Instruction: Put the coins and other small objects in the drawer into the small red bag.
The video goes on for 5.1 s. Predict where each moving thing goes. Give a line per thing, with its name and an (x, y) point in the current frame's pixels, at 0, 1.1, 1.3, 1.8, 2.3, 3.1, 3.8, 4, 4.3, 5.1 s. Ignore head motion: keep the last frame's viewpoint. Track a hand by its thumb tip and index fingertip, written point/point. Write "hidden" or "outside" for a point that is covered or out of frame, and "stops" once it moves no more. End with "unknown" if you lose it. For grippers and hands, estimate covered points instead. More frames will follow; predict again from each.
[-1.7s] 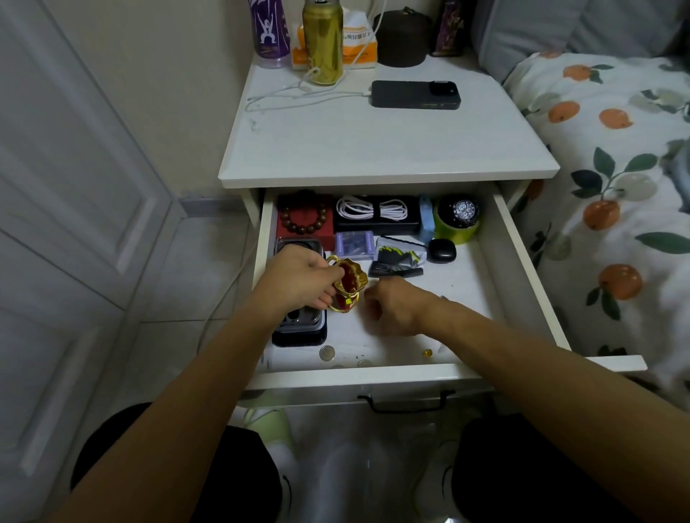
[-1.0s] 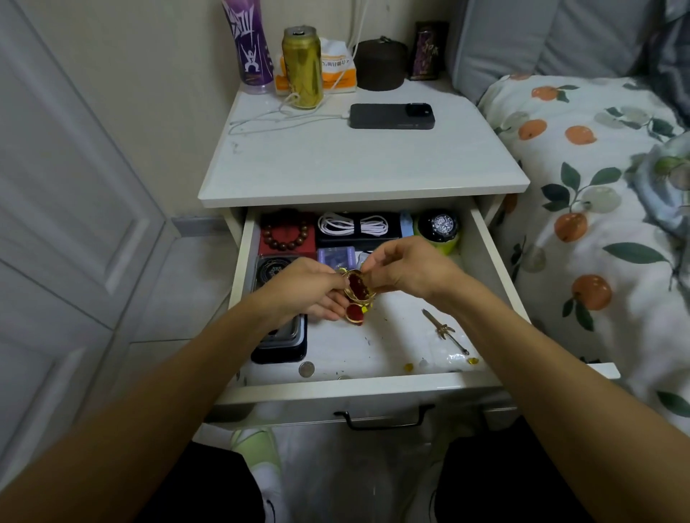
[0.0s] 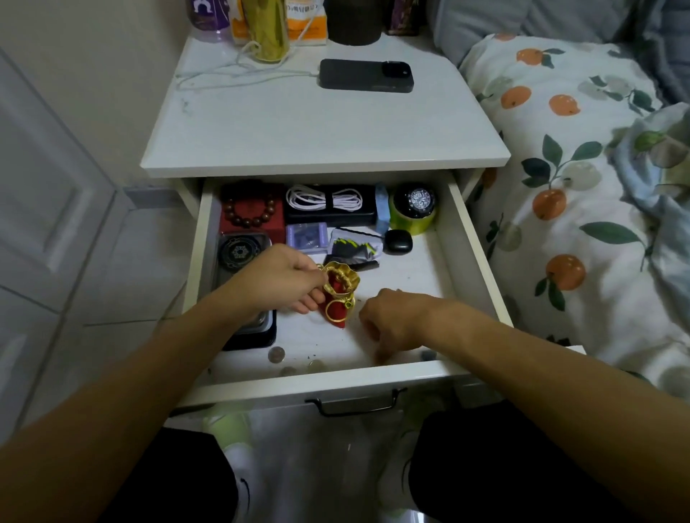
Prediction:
small red bag with gold trim: (340, 291) (365, 295) (389, 286) (377, 280) (337, 282) (343, 286) (358, 290) (356, 292) (376, 288) (387, 280)
left hand: (326, 276)/(327, 287) (355, 276)/(357, 288) (375, 268)/(377, 280) (360, 264)/(364, 278) (315, 266)/(318, 283) (326, 269)/(332, 283) (345, 277)/(348, 290) (342, 277)/(346, 289) (363, 276)/(368, 286) (371, 266)/(378, 278)
right hand: (375, 358)/(372, 334) (436, 298)/(426, 291) (439, 311)/(434, 298) (402, 312)/(405, 307) (352, 371)/(366, 333) (369, 361)/(377, 340) (381, 274)/(381, 265) (361, 276)/(363, 271) (423, 290)/(413, 291) (432, 346)/(429, 322)

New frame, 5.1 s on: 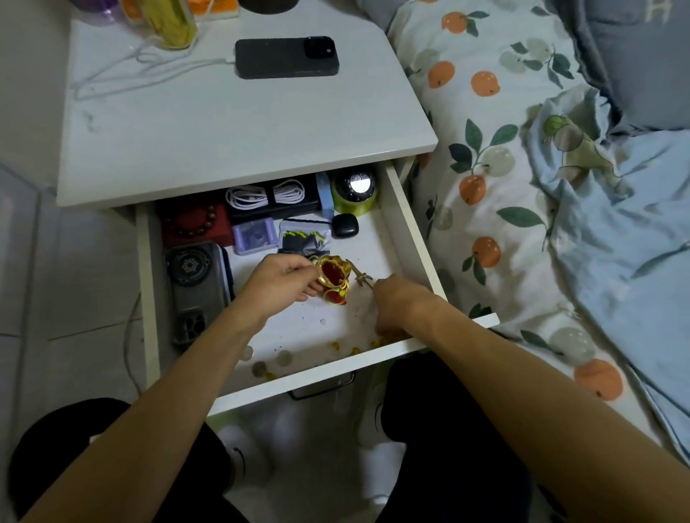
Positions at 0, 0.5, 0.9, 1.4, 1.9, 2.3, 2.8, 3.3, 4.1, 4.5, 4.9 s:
miniature gold sword: (361, 276) (365, 262) (355, 251) stops
right hand: (381, 327)/(379, 303) (378, 287)/(393, 289) (381, 265)/(384, 263) (386, 330)/(384, 315) (383, 334)/(386, 329) (382, 323)/(369, 326) (348, 271)/(339, 271) (370, 329)/(368, 317) (380, 325)/(376, 323) (350, 262)/(347, 264) (368, 269)/(358, 270)

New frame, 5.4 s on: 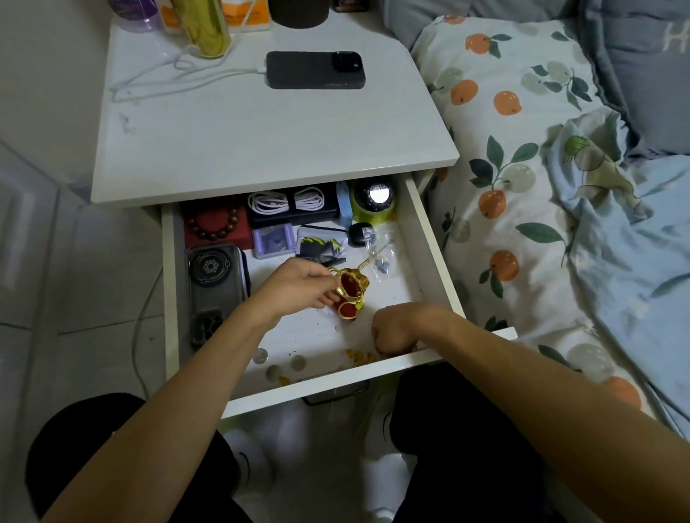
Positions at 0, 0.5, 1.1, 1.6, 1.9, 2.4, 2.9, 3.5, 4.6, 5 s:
right hand: (383, 347)/(388, 353) (340, 352)/(355, 339) (371, 349)/(368, 328) (367, 279)/(367, 275) (377, 274)/(362, 278) (406, 334)/(403, 325) (396, 344)/(397, 335) (335, 334)/(355, 340) (394, 332)/(383, 331) (359, 280)/(353, 283)

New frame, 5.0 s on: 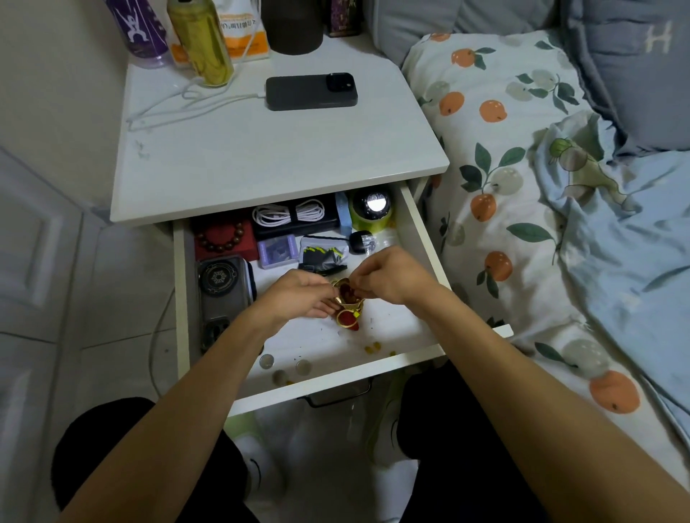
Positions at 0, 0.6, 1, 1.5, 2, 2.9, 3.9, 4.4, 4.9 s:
small red bag with gold trim: (347, 303) (355, 304) (351, 305) (349, 304) (350, 304) (330, 289) (341, 299) (333, 292) (317, 290)
left hand: (338, 291)/(341, 297) (341, 292)/(345, 300) (338, 291)/(343, 300) (335, 291)/(339, 300) (335, 292)/(340, 301) (316, 278)/(322, 282) (329, 288)/(333, 296) (318, 282)/(323, 288) (310, 278)/(314, 282)
right hand: (357, 285)/(351, 287) (410, 328)/(409, 321) (402, 345)/(406, 340) (399, 355)/(403, 349) (381, 336)/(390, 342) (365, 351)/(366, 333) (357, 290)/(354, 283) (368, 303)/(361, 299) (350, 344)/(309, 324)

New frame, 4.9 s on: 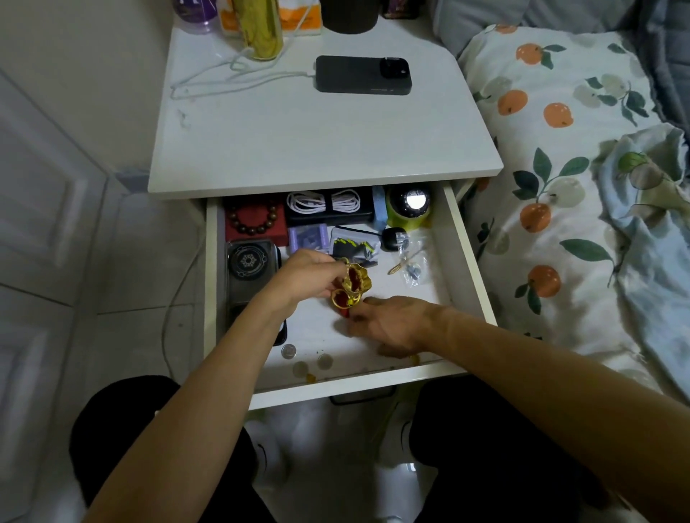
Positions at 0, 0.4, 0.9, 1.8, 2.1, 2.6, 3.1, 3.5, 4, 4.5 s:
small red bag with gold trim: (349, 286) (355, 288) (355, 290) (361, 293) stops
left hand: (344, 272)/(348, 277) (346, 275)/(352, 278) (349, 278)/(354, 281) (352, 281)/(356, 286) (352, 280)/(356, 287) (352, 283)/(357, 289) (358, 286)/(363, 293) stops
right hand: (376, 344)/(336, 319) (375, 330)/(351, 321) (394, 308)/(385, 305) (412, 329)/(399, 313) (399, 349)/(385, 351) (403, 353)/(397, 360) (379, 364)/(386, 363) (388, 359)/(386, 359) (397, 353)/(390, 371) (403, 276)/(389, 284)

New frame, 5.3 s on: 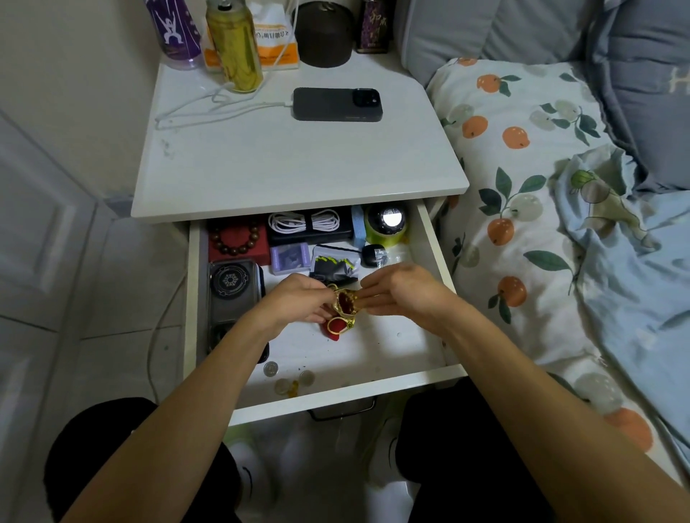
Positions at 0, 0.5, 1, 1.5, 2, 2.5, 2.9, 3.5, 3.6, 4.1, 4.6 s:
small red bag with gold trim: (343, 312) (340, 306) (340, 307) (341, 307) (341, 309) (354, 319) (352, 318) (353, 319) (358, 321) (358, 323) (352, 319)
left hand: (335, 299)/(337, 303) (330, 295)/(333, 298) (331, 295)/(335, 298) (331, 296)/(335, 299) (331, 298)/(335, 302) (345, 305)/(350, 313) (343, 305)/(348, 314) (345, 305)/(350, 313) (348, 308)/(353, 316) (349, 308)/(353, 318) (342, 304)/(345, 310)
right hand: (377, 289)/(361, 288) (382, 323)/(374, 302) (368, 315)/(364, 317) (381, 319)/(374, 312) (349, 296)/(347, 290) (401, 333)/(395, 318) (395, 329)/(390, 316) (381, 297)/(377, 298) (402, 305)/(393, 306) (415, 352)/(415, 348) (404, 345)/(397, 341)

